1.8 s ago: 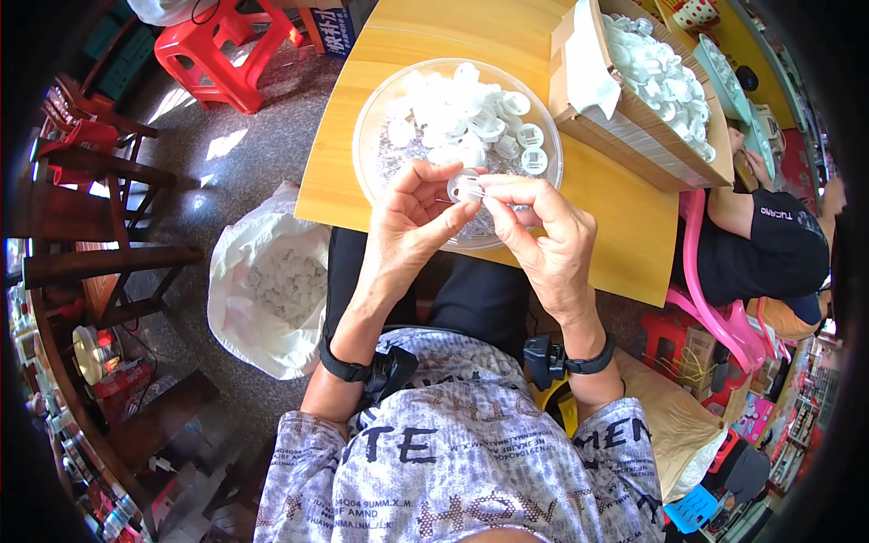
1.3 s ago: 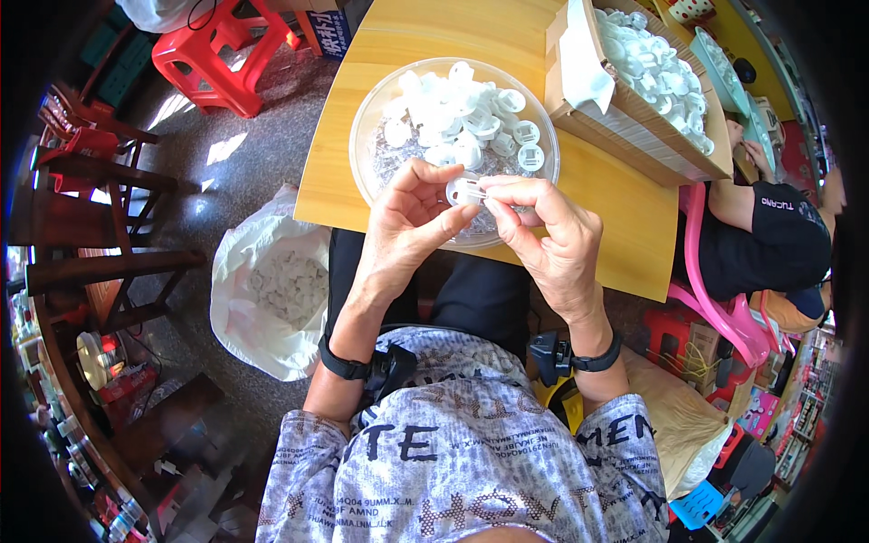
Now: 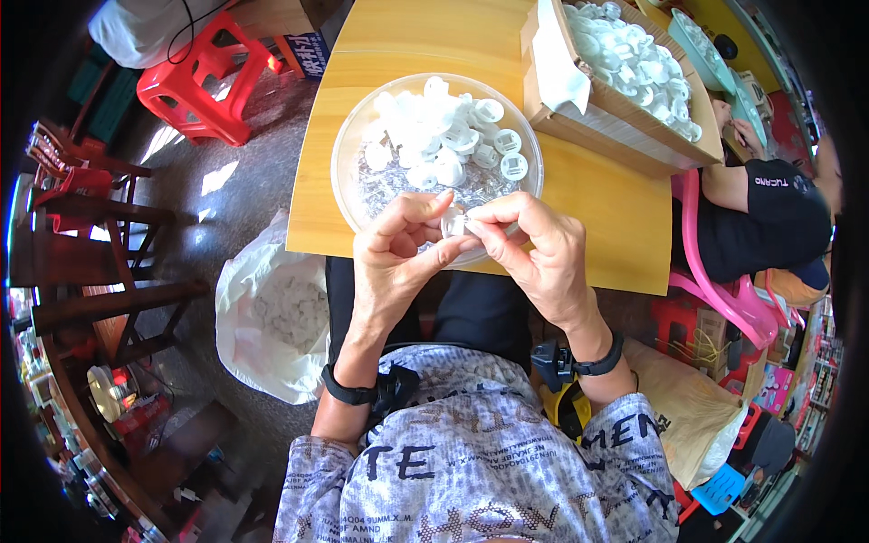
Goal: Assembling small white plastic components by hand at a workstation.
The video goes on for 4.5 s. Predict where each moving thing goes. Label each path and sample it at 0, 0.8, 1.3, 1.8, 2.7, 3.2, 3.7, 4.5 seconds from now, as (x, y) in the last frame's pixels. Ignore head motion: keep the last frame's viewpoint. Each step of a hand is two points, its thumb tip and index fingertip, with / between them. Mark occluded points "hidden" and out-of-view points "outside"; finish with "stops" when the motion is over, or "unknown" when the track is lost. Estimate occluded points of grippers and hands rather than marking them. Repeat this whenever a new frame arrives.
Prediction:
white plastic cap: hidden hidden hidden (461, 150) (431, 215) (436, 213) (454, 210) (451, 211)
left hand: (466, 248)/(453, 200) (428, 228)/(408, 183) (435, 210)/(420, 173) (437, 197)/(430, 165) (449, 240)/(406, 174) (448, 238)/(414, 178) (461, 228)/(449, 195) (456, 222)/(443, 181)
right hand: (480, 229)/(489, 223) (637, 108)/(642, 102) (471, 152)/(485, 140) (480, 164)/(486, 157) (475, 204)/(479, 194) (481, 201)/(489, 197) (494, 196)/(486, 195) (478, 215)/(479, 204)

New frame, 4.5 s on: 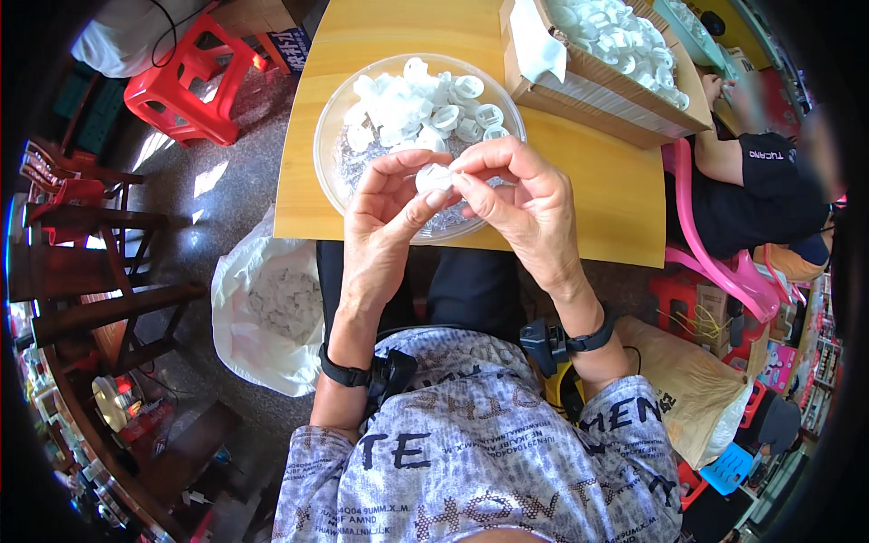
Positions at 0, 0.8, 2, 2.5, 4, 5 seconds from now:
left hand: (440, 192)/(425, 154) (440, 197)/(425, 146) (435, 199)/(430, 146) (445, 212)/(436, 154) (377, 188)/(374, 163) (401, 185)/(401, 159)
right hand: (462, 183)/(462, 171) (463, 188)/(463, 175) (462, 194)/(459, 180) (466, 195)/(463, 181) (506, 116)/(514, 108) (450, 178)/(457, 174)

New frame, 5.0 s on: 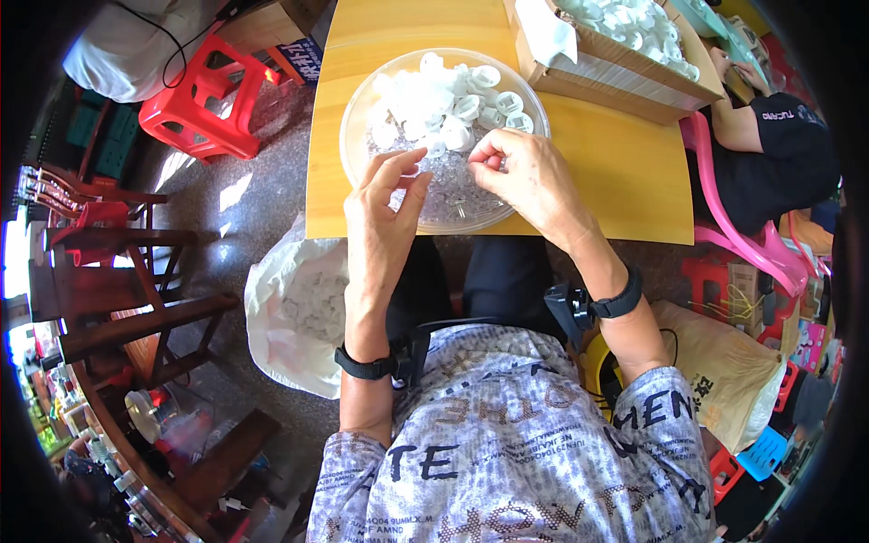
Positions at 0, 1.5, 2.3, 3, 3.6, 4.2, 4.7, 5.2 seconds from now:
white plastic cap: (384, 134) (377, 137) (431, 172) (443, 177) (451, 178) (464, 184) (573, 73) hidden
small clear plastic insert: hidden (483, 159) (458, 181) (455, 177) (461, 179) (474, 184) hidden hidden
left hand: (427, 179)/(425, 154) (380, 155)/(363, 131) (435, 201)/(414, 150) (442, 195)/(423, 162) (454, 205)/(433, 170) (467, 210)/(453, 180) (457, 187)/(441, 145) (452, 170)/(429, 146)
right hand: (475, 169)/(481, 165) (500, 162)/(493, 162) (476, 192)/(475, 176) (472, 190)/(474, 174) (480, 191)/(482, 176) (490, 186)/(492, 176) (597, 84)/(592, 77) (568, 62)/(568, 48)

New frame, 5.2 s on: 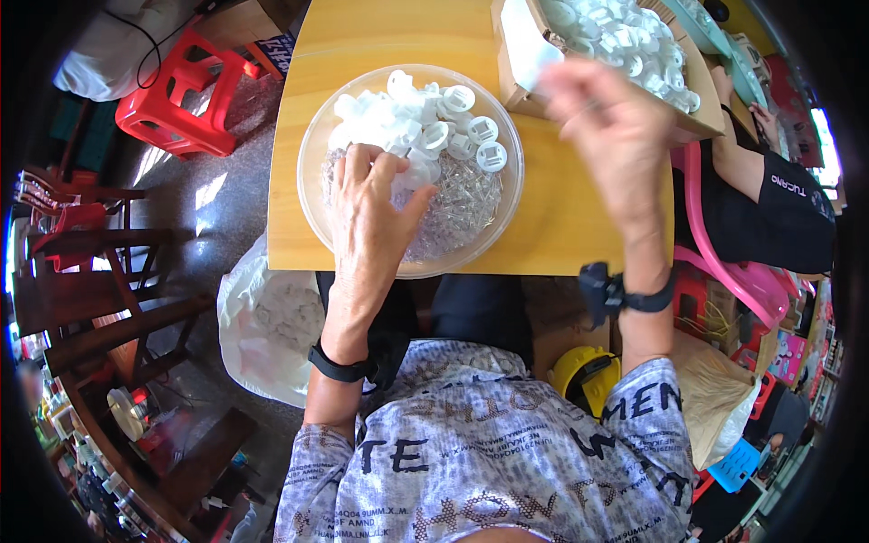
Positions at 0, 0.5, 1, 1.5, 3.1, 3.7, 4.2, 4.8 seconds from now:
white plastic cap: (420, 170) (398, 199) (394, 210) (408, 207) (423, 204) (418, 206) (427, 214) (439, 213)
small clear plastic insert: hidden hidden hidden (456, 177) (436, 196) (432, 199) (437, 203) hidden
left hand: (425, 193)/(402, 167) (413, 208)/(386, 185) (416, 221)/(401, 184) (416, 213)/(409, 182) (431, 217)/(414, 169) (431, 217)/(412, 174) (441, 230)/(424, 185) (440, 237)/(435, 190)
right hand: (561, 87)/(563, 70) (463, 192)/(461, 182) (462, 193)/(458, 190) (469, 177)/(461, 170) (456, 209)/(461, 197) (448, 210)/(457, 199) (451, 207)/(461, 201) (460, 208)/(462, 206)

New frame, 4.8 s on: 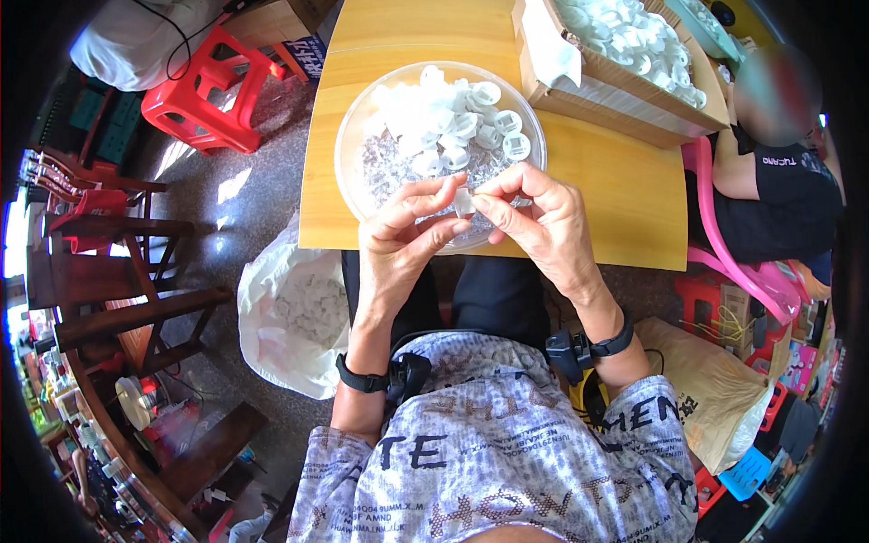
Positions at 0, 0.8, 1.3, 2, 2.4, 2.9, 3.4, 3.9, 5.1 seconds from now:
white plastic cap: hidden (422, 166) (412, 181) (423, 193) (431, 196) (444, 201) (445, 204) (442, 189) (433, 185)
small clear plastic insert: hidden hidden hidden (482, 189) (455, 183) (444, 176) (450, 184) (455, 182) (445, 188)
left hand: (462, 231)/(458, 186) (424, 183)/(415, 161) (421, 192)/(408, 168) (441, 204)/(438, 175) (465, 202)/(462, 184) (431, 184)/(438, 175) (431, 193)/(438, 181) (448, 203)/(433, 167) (436, 202)/(432, 156)
right hand: (481, 202)/(483, 201) (523, 127)/(528, 126) (472, 182)/(480, 174) (488, 190)/(495, 185) (469, 187)/(479, 183) (462, 194)/(457, 173) (463, 198)/(471, 188) stops

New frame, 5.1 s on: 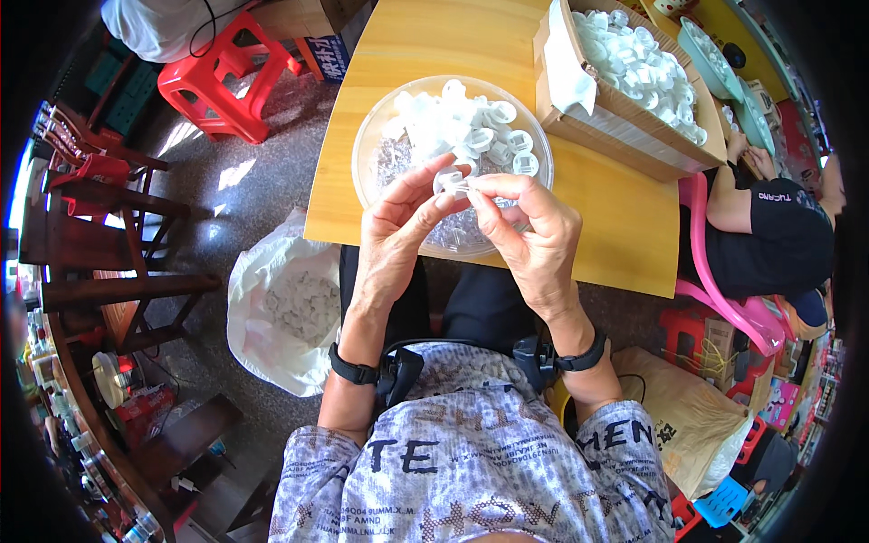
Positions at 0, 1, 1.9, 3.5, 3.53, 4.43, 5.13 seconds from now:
white plastic cap: (449, 183) (463, 203) hidden hidden hidden hidden hidden
white plastic cap: hidden hidden (406, 175) (466, 186) (469, 191) (467, 193) (446, 176)
small clear plastic insert: hidden hidden hidden (493, 174) (493, 176) (468, 184) (457, 172)
left hand: (451, 200)/(450, 157) (466, 230)/(459, 178) (447, 170)/(446, 161) (457, 192)/(475, 177) (461, 194)/(476, 178) (452, 191)/(459, 182) (450, 194)/(431, 164)
right hand: (477, 201)/(482, 189) (481, 209)/(481, 203) (543, 148)/(546, 142) (514, 174)/(500, 165) (513, 174)/(499, 165) (483, 195)/(489, 186) (473, 185)/(478, 178)

